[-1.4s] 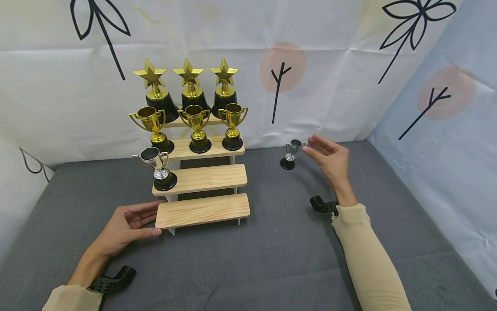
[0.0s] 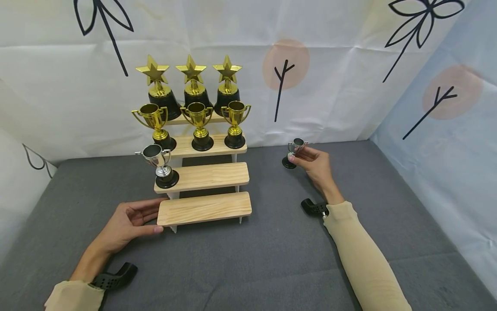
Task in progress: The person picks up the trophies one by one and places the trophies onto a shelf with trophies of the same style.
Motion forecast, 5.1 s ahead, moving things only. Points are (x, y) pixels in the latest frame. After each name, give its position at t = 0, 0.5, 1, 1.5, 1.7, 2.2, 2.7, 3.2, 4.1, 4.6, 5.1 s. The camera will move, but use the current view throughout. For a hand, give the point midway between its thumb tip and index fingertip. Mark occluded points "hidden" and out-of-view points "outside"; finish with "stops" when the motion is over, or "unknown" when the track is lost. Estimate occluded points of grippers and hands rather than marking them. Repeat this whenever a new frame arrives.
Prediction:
small silver cup trophy: (294, 153) (293, 153) (293, 153) (293, 152) (293, 153) (293, 153) (293, 154) (293, 154) (289, 150) (284, 150) (280, 151)
right hand: (292, 154) (291, 153) (291, 153) (291, 153) (291, 153) (292, 154) (292, 155) (292, 154) (288, 150) (281, 151) (277, 153)

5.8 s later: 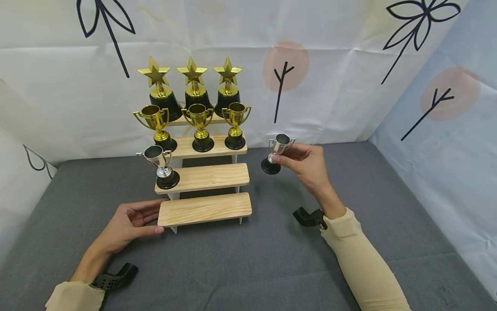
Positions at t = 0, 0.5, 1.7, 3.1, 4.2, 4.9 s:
small silver cup trophy: (276, 154) (273, 155) (261, 164) (220, 163) (206, 163) (202, 163)
right hand: (273, 155) (271, 159) (258, 166) (217, 167) (202, 167) (199, 167)

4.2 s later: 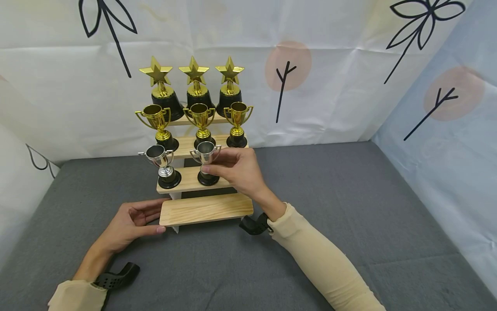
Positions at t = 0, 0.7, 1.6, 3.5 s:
right hand: (203, 167) (200, 166) (223, 167) (295, 159)

